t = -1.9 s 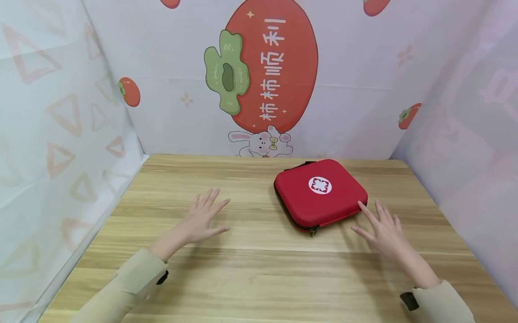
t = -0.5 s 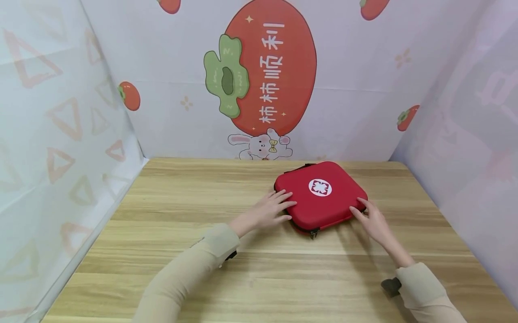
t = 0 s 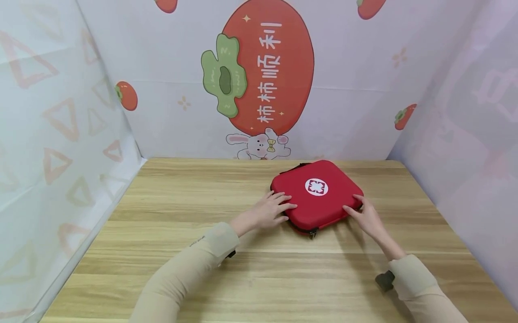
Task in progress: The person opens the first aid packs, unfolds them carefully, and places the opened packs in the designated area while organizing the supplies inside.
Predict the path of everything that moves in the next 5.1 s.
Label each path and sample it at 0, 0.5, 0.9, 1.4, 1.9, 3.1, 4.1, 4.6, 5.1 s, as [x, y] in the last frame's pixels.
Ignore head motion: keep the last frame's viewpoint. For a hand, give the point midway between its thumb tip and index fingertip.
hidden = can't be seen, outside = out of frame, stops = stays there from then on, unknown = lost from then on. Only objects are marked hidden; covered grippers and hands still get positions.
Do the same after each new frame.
red first aid case: [317, 196] [307, 198] [297, 201] [284, 206] [277, 209] [276, 211] [277, 210] [280, 210] [281, 207]
left hand: [293, 214] [291, 225] [290, 234] [290, 243] [291, 247] [251, 235] [257, 237] [263, 236] [274, 236]
right hand: [351, 200] [342, 197] [332, 195] [317, 191] [303, 190] [320, 241] [321, 252] [309, 257] [298, 259]

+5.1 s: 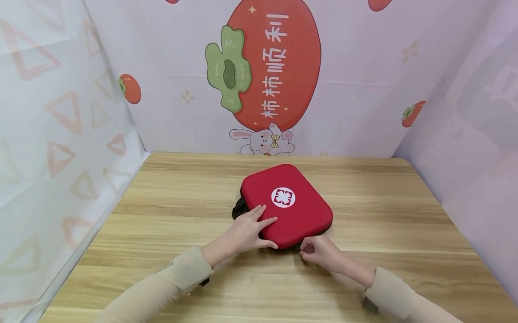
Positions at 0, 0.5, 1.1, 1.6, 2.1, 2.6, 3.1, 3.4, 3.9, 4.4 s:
red first aid case: [285, 205] [286, 204] [287, 204] [281, 206] [274, 216] [269, 225] stops
left hand: [277, 233] [283, 232] [268, 215] [262, 228] [268, 253] [273, 268] unknown
right hand: [302, 257] [297, 259] [310, 255] [330, 241] [328, 218] [317, 208] [317, 207] [317, 208] [322, 214] [319, 231]

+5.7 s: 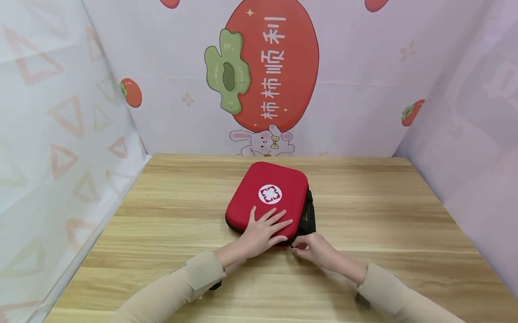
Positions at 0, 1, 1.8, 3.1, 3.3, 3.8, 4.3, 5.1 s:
red first aid case: [269, 203] [275, 203] [265, 210] [260, 211] stops
left hand: [290, 232] [270, 228] [278, 244] [282, 243] [282, 243] unknown
right hand: [293, 253] [319, 240] [321, 211] [301, 255] [297, 260] [283, 267] [285, 266] [303, 200]

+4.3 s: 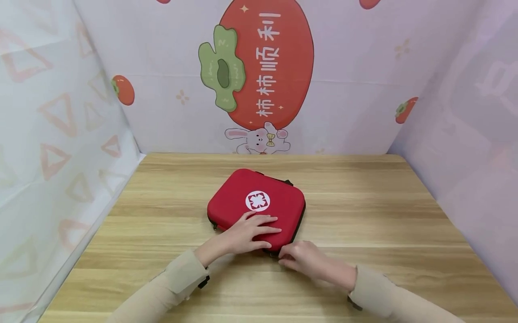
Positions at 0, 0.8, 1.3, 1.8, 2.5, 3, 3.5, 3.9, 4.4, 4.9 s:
red first aid case: [257, 209] [256, 211] [256, 210] [262, 209] [270, 208] stops
left hand: [275, 241] [243, 236] [238, 237] [238, 228] [242, 214] [245, 209] [251, 218] [257, 239] stops
right hand: [281, 263] [299, 198] [293, 196] [299, 205] [306, 219] [307, 231] [314, 219] [310, 208] stops

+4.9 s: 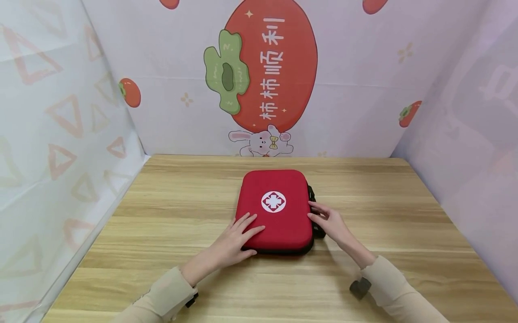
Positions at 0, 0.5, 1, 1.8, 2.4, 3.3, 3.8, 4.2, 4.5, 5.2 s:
red first aid case: [274, 212] [274, 208] [273, 205] [271, 205] [259, 208] [244, 209] [246, 209] [255, 213] [262, 216] [273, 221]
left hand: [260, 242] [260, 238] [257, 230] [245, 224] [218, 206] [180, 186] [172, 192] [177, 205] [184, 214] [195, 227]
right hand: [309, 209] [306, 201] [295, 190] [300, 184] [306, 199] [310, 212] [315, 213] [326, 216] [335, 218] [348, 219]

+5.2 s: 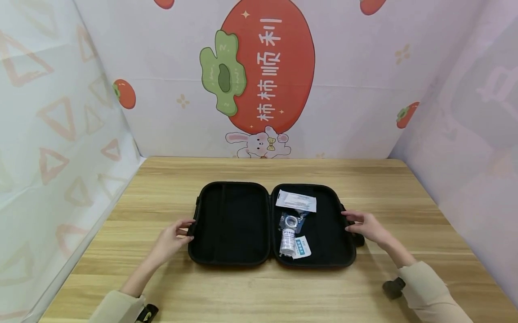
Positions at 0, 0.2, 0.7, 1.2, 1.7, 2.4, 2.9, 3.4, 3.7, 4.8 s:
wrapped white bandage roll: [287, 242] [287, 242] [287, 242] [287, 242] [287, 242] [287, 242] [286, 240] [286, 241] [286, 239] [244, 221]
left hand: [192, 230] [192, 230] [194, 233] [205, 222] [253, 227] [286, 238] [291, 242] [292, 243] [292, 241] [250, 222]

